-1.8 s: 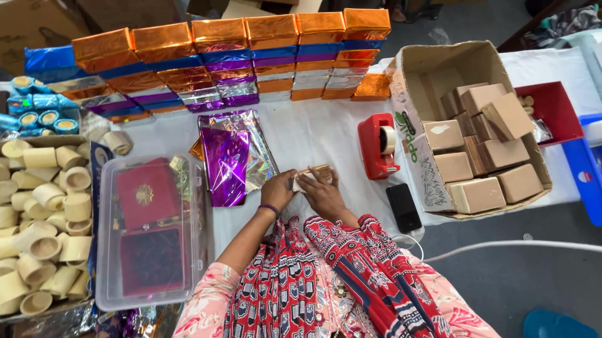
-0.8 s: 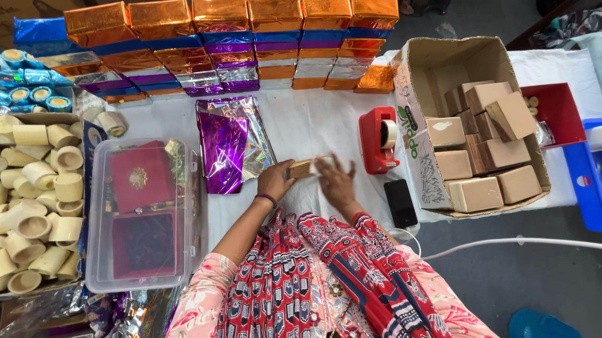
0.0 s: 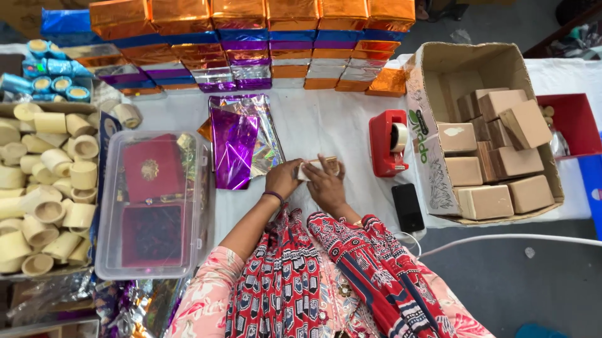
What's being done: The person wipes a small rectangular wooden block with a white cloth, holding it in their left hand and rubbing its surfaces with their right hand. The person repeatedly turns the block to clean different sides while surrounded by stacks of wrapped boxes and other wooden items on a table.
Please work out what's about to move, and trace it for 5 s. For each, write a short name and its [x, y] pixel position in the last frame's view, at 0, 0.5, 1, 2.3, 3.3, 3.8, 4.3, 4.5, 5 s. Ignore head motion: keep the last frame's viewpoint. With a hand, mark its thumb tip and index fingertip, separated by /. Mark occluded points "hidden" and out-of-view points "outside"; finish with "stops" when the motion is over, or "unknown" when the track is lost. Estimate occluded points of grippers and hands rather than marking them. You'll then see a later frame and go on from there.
small rectangular wooden block: [318, 168] [319, 170] [319, 168] [315, 151] [316, 166] stops
small white cloth: [309, 171] [309, 175] [315, 169] [345, 170] [312, 171] [311, 172] [305, 168] [324, 172] [319, 178]
left hand: [302, 180]/[303, 160] [300, 179]/[302, 161] [303, 180]/[304, 160] [302, 174]/[301, 137] [303, 186]/[291, 146] [302, 184]/[296, 153] stops
right hand: [309, 181]/[303, 167] [308, 184]/[303, 172] [314, 181]/[309, 166] [347, 177]/[345, 170] [300, 190]/[303, 167] [302, 192]/[302, 169] [297, 184]/[299, 162] [320, 190]/[321, 166] [315, 195]/[313, 174]

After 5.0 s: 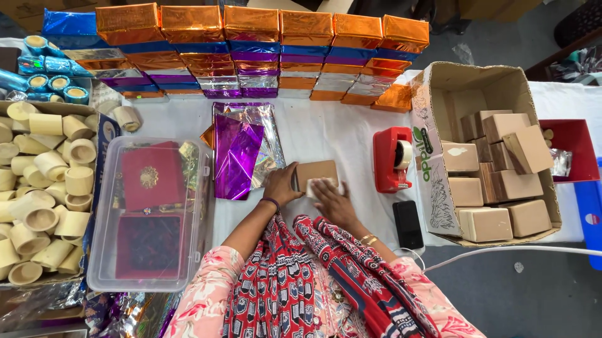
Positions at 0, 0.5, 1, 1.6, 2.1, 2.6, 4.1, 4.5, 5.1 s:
small white cloth: [319, 187] [306, 181] [327, 171] [333, 177] [305, 180] [306, 179] [329, 175] [321, 177] [327, 176]
left hand: [303, 194]/[296, 161] [303, 195]/[295, 160] [315, 191]/[303, 158] [306, 195]/[300, 171] [297, 187]/[299, 168] [301, 184]/[300, 170] [302, 192]/[301, 171] stops
right hand: [314, 203]/[313, 182] [300, 197]/[298, 176] [324, 193]/[329, 164] [335, 183]/[326, 175] [306, 194]/[293, 184] [310, 194]/[296, 184] [330, 195]/[322, 173] [324, 198]/[312, 178] [330, 196]/[319, 176]

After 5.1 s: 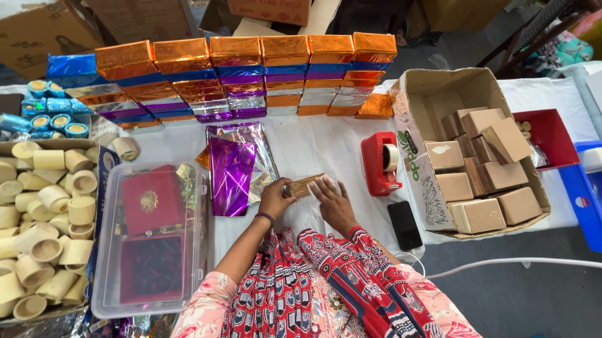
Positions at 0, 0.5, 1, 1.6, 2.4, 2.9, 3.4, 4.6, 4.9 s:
small white cloth: [319, 183] [313, 186] [314, 186] [305, 190] [313, 184] [315, 184] [314, 186] [319, 183] [295, 187]
left hand: [297, 200]/[291, 183] [295, 200]/[291, 183] [295, 199]/[291, 183] [291, 198]/[289, 184] [293, 200]/[286, 172] [294, 200]/[289, 175] [292, 199]/[290, 182] [293, 200]/[289, 167] [290, 197]/[289, 173]
right hand: [324, 202]/[311, 183] [318, 201]/[305, 183] [318, 203]/[303, 185] [309, 207]/[296, 189] [311, 195]/[306, 177] [308, 198]/[308, 179] [307, 203]/[306, 184] [309, 199]/[313, 178] [292, 204]/[290, 184]

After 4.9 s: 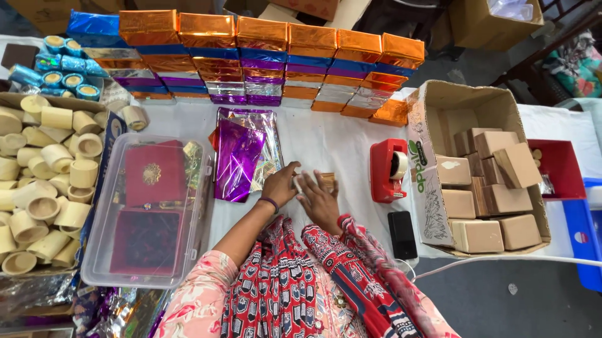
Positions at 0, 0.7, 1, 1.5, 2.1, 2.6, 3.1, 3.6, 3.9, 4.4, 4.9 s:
small rectangular wooden block: [316, 181] [312, 182] [314, 183] [315, 183] [315, 181] [313, 183] [308, 183] [303, 178] [308, 180] [314, 179] [313, 178]
small white cloth: [303, 179] [328, 178] [301, 180] [302, 181] [312, 180] [319, 181] [324, 192] [322, 195] [336, 178] [303, 187] [297, 190]
left hand: [296, 189]/[299, 164] [297, 190]/[298, 173] [295, 186]/[297, 173] [295, 187]/[298, 173] [299, 190]/[298, 174] [298, 191]/[297, 175] [302, 186]/[291, 164] [304, 192]/[291, 161] [306, 187]/[305, 161] [304, 196]/[303, 175] [301, 191]/[299, 177]
right hand: [298, 196]/[299, 176] [314, 197]/[320, 174] [298, 195]/[295, 180] [300, 197]/[298, 176] [308, 199]/[307, 177] [315, 199]/[314, 177] [316, 196]/[328, 195] [319, 200]/[316, 192] [331, 178]/[332, 174] [309, 194]/[302, 181] [304, 200]/[295, 193]

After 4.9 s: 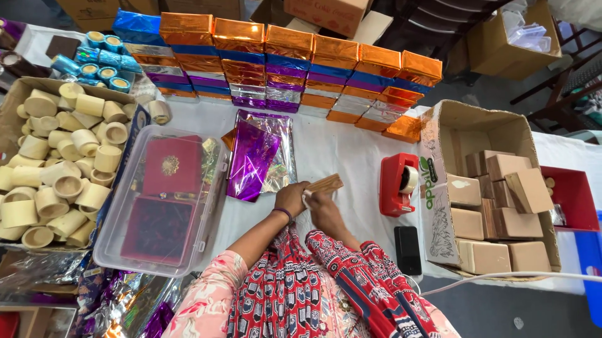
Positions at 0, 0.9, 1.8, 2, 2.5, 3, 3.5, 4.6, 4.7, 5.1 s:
small white cloth: [308, 196] [330, 184] [338, 182] [312, 195] [312, 196] [320, 193] [322, 193] [331, 187] [335, 184] [338, 182]
right hand: [313, 207]/[305, 199] [336, 196]/[328, 182] [345, 192]/[336, 177] [321, 208]/[309, 192] [323, 209]/[310, 194] [330, 206]/[316, 189] [332, 205]/[321, 190] [329, 197]/[328, 185] [333, 192]/[334, 181] [337, 190]/[336, 179]

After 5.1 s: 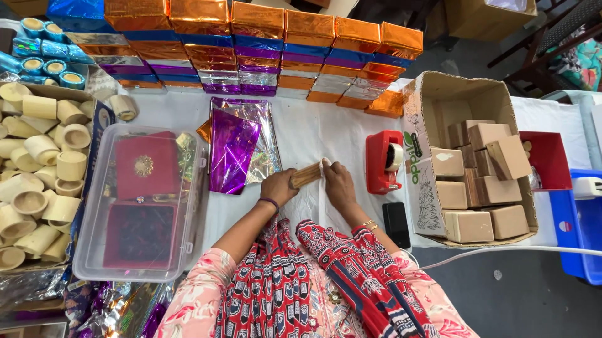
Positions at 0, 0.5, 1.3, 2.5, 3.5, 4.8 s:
small white cloth: [325, 163] [321, 167] [322, 165] [297, 181] [326, 169] [318, 162]
left hand: [298, 191]/[296, 171] [298, 190]/[296, 171] [297, 189]/[296, 171] [296, 188]/[291, 172] [303, 192]/[290, 178] [309, 187]/[303, 166]
right hand: [325, 172]/[323, 160] [321, 175]/[319, 161] [324, 175]/[319, 161] [301, 190]/[295, 181] [330, 175]/[326, 164] [318, 165]/[318, 160]

